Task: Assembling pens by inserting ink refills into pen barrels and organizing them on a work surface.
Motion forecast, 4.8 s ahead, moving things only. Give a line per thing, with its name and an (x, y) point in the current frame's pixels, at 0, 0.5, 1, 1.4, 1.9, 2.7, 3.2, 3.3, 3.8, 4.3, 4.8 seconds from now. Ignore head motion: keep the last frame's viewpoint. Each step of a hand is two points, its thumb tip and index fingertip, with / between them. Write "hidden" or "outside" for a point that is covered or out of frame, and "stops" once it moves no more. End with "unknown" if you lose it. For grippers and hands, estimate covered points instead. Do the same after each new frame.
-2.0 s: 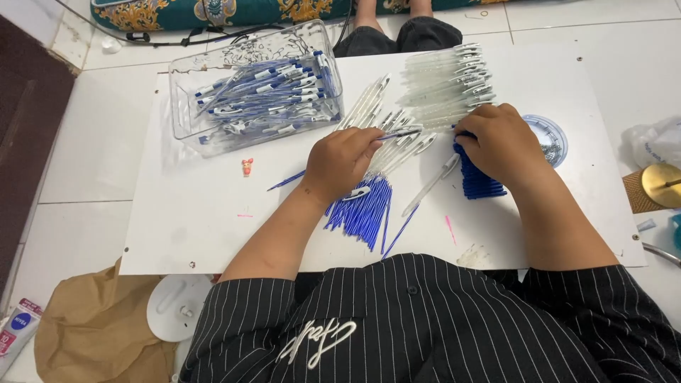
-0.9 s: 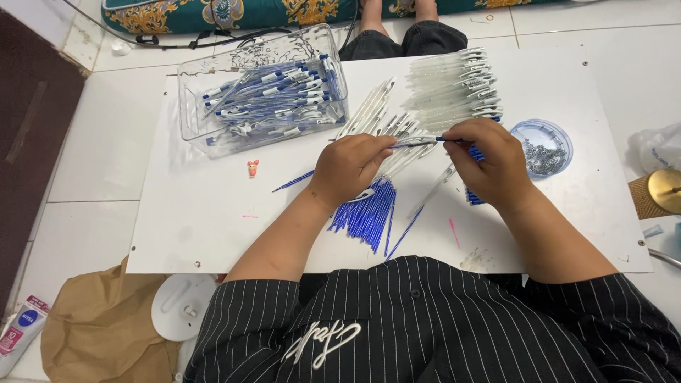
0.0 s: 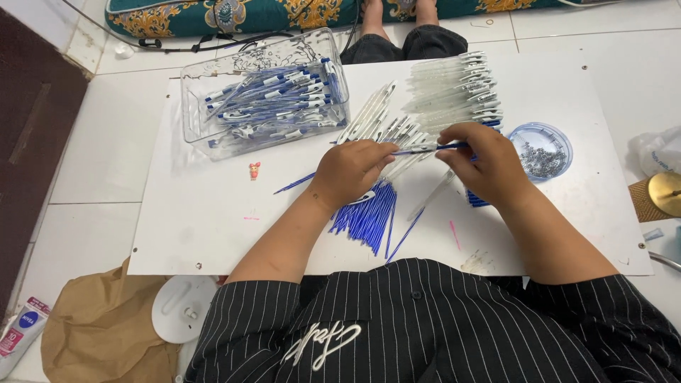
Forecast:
clear pen barrel with white clip: hidden hidden hidden hidden hidden hidden hidden hidden (354, 144) (363, 133) (407, 136)
left hand: (389, 156)/(399, 145) (386, 153)/(394, 144) (387, 154)/(395, 144) (391, 156)/(398, 147) (389, 153)/(397, 143) (352, 145)/(345, 145) (340, 188)/(332, 173) (335, 183)/(333, 176) (317, 159)/(322, 156) (321, 148)/(327, 147) (360, 145)/(364, 141)
right hand: (440, 151)/(441, 134) (453, 140)/(449, 136) (449, 142)/(445, 140) (447, 147)/(443, 143) (446, 142)/(439, 143) (504, 117)/(514, 119) (523, 144)/(529, 139) (525, 145)/(527, 142) (530, 144)/(529, 139) (521, 142)/(520, 136) (478, 127)/(476, 122)

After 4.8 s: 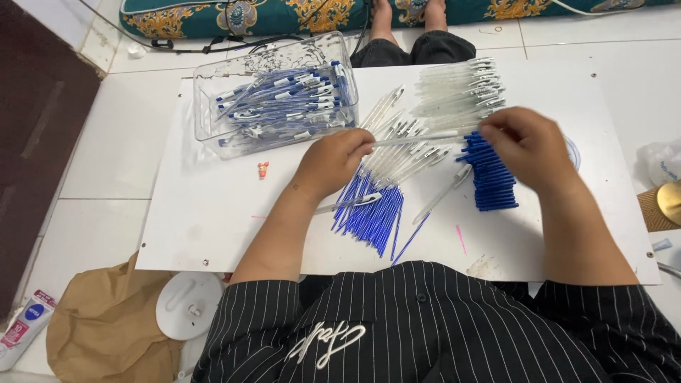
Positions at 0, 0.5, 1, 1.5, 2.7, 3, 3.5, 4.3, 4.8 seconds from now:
clear pen barrel with white clip: (415, 139) (419, 140) (419, 140) (419, 143) (423, 141) (424, 143) (423, 146) (389, 92) (398, 103)
left hand: (367, 147)/(372, 144) (372, 150)/(378, 143) (370, 148)/(379, 143) (370, 148)/(379, 144) (374, 148)/(380, 141) (376, 150)/(383, 142) (378, 151)/(388, 143) (369, 136)/(371, 126) (366, 138)/(368, 127)
right hand: (486, 131)/(484, 126) (473, 138)/(468, 132) (475, 134)/(469, 131) (475, 133)/(471, 130) (477, 134)/(470, 130) (473, 138)/(465, 132) (472, 143)/(466, 132) (466, 155)/(460, 138) (408, 219)/(399, 216)

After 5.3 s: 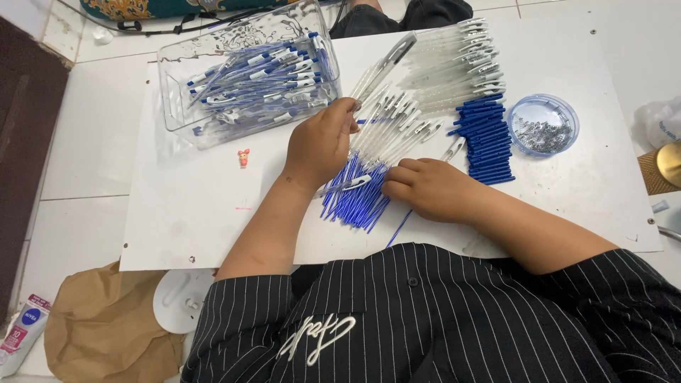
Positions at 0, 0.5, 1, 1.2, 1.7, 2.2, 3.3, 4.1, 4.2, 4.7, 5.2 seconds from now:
clear pen barrel with white clip: (383, 70) (405, 92) (415, 111) (414, 110) (416, 112) (408, 97) (408, 97) (410, 117) (409, 120) (406, 120) (404, 105)
blue ink refill: hidden (531, 78) (530, 81) (537, 80) (532, 78) (402, 101) (402, 100) (402, 118) (401, 121) (400, 121) (393, 108)
blue pen plunger: hidden hidden hidden hidden hidden hidden (459, 102) (468, 112) (456, 118) (444, 119) (475, 85)
left hand: (346, 117)/(354, 107) (350, 132)/(369, 111) (356, 138)/(378, 119) (356, 139)/(377, 119) (358, 137)/(379, 120) (359, 129)/(372, 113) (354, 119)/(369, 110) (348, 134)/(367, 117) (349, 134)/(368, 118) (351, 124)/(370, 117) (349, 118)/(362, 116)
right hand: (406, 183)/(390, 188) (495, 100)/(511, 82) (502, 93)/(524, 77) (511, 89)/(532, 77) (505, 88)/(523, 74) (462, 115)/(460, 103) (465, 101)/(459, 94) (462, 118)/(457, 93) (457, 122)/(452, 98) (457, 118)/(445, 102) (501, 83)/(480, 85)

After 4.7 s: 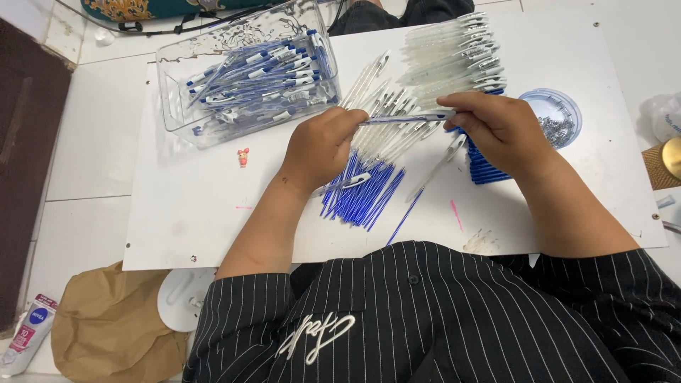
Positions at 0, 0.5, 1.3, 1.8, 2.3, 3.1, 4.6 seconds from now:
clear pen barrel with white clip: (404, 118) (402, 103) (414, 113) (357, 88) (304, 65) stops
blue ink refill: (398, 119) (391, 107) (401, 116) hidden hidden hidden hidden
blue pen plunger: (443, 116) (473, 82) (461, 105) hidden hidden hidden hidden
left hand: (349, 123)/(368, 116) (347, 117)/(360, 115) (361, 125)/(373, 120) (276, 92)/(289, 75) (288, 96)/(296, 76) (352, 129)/(362, 111) (389, 137)/(405, 124)
right hand: (455, 115)/(443, 99) (499, 79)/(478, 82) (470, 96)/(458, 98) (494, 78)/(485, 63) (511, 72)/(506, 74) (532, 114)/(539, 105) (442, 134)/(439, 129)

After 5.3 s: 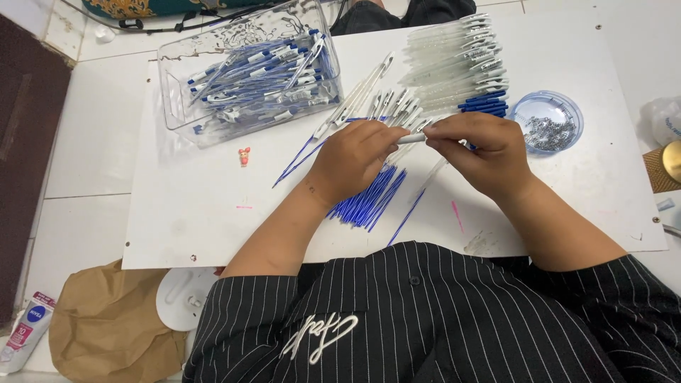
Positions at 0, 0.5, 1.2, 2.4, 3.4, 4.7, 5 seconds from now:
clear pen barrel with white clip: (396, 140) (377, 121) (372, 115) (390, 138) (384, 130) (377, 127) (387, 135)
blue pen plunger: hidden hidden hidden hidden (468, 106) (430, 112) (436, 126)
left hand: (394, 141)/(408, 130) (378, 125)/(388, 109) (371, 122)/(377, 106) (388, 139)/(401, 128) (381, 133)/(393, 121) (378, 135)/(381, 122) (385, 143)/(393, 131)
right hand: (433, 140)/(430, 131) (408, 160)/(403, 104) (412, 179)/(396, 181) (431, 141)/(432, 128) (466, 136)/(463, 127) (455, 113)/(450, 105) (453, 115)/(447, 121)

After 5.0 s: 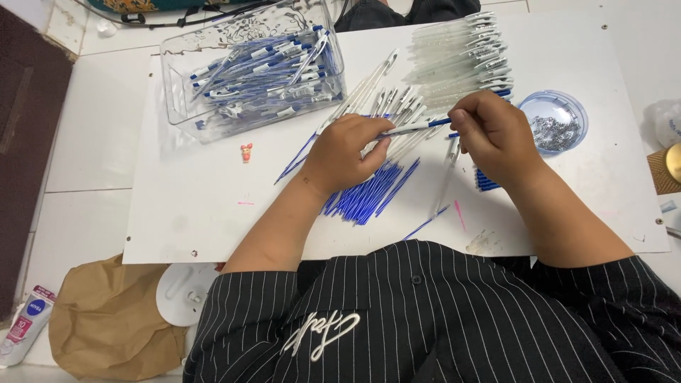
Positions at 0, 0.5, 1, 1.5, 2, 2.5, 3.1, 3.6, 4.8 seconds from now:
clear pen barrel with white clip: (389, 131) (398, 136) (402, 138) (406, 140) (265, 68) (264, 82) stops
clear pen barrel with white clip: hidden hidden hidden hidden (366, 83) (371, 86) (372, 86) (374, 88) (401, 140)
left hand: (387, 139)/(396, 127) (391, 142)/(396, 135) (398, 144)/(401, 140) (401, 147)/(404, 142) (252, 75)/(256, 66) (340, 145)/(330, 130) (327, 134)/(325, 133) (351, 126)/(340, 122) (403, 143)/(403, 133)
right hand: (456, 111)/(451, 117) (444, 125)/(440, 127) (445, 115)/(443, 143) (452, 112)/(448, 153) (489, 79)/(482, 82) (542, 105)/(558, 102) (542, 106)/(541, 99) (539, 109)/(535, 106) (462, 120)/(465, 110)

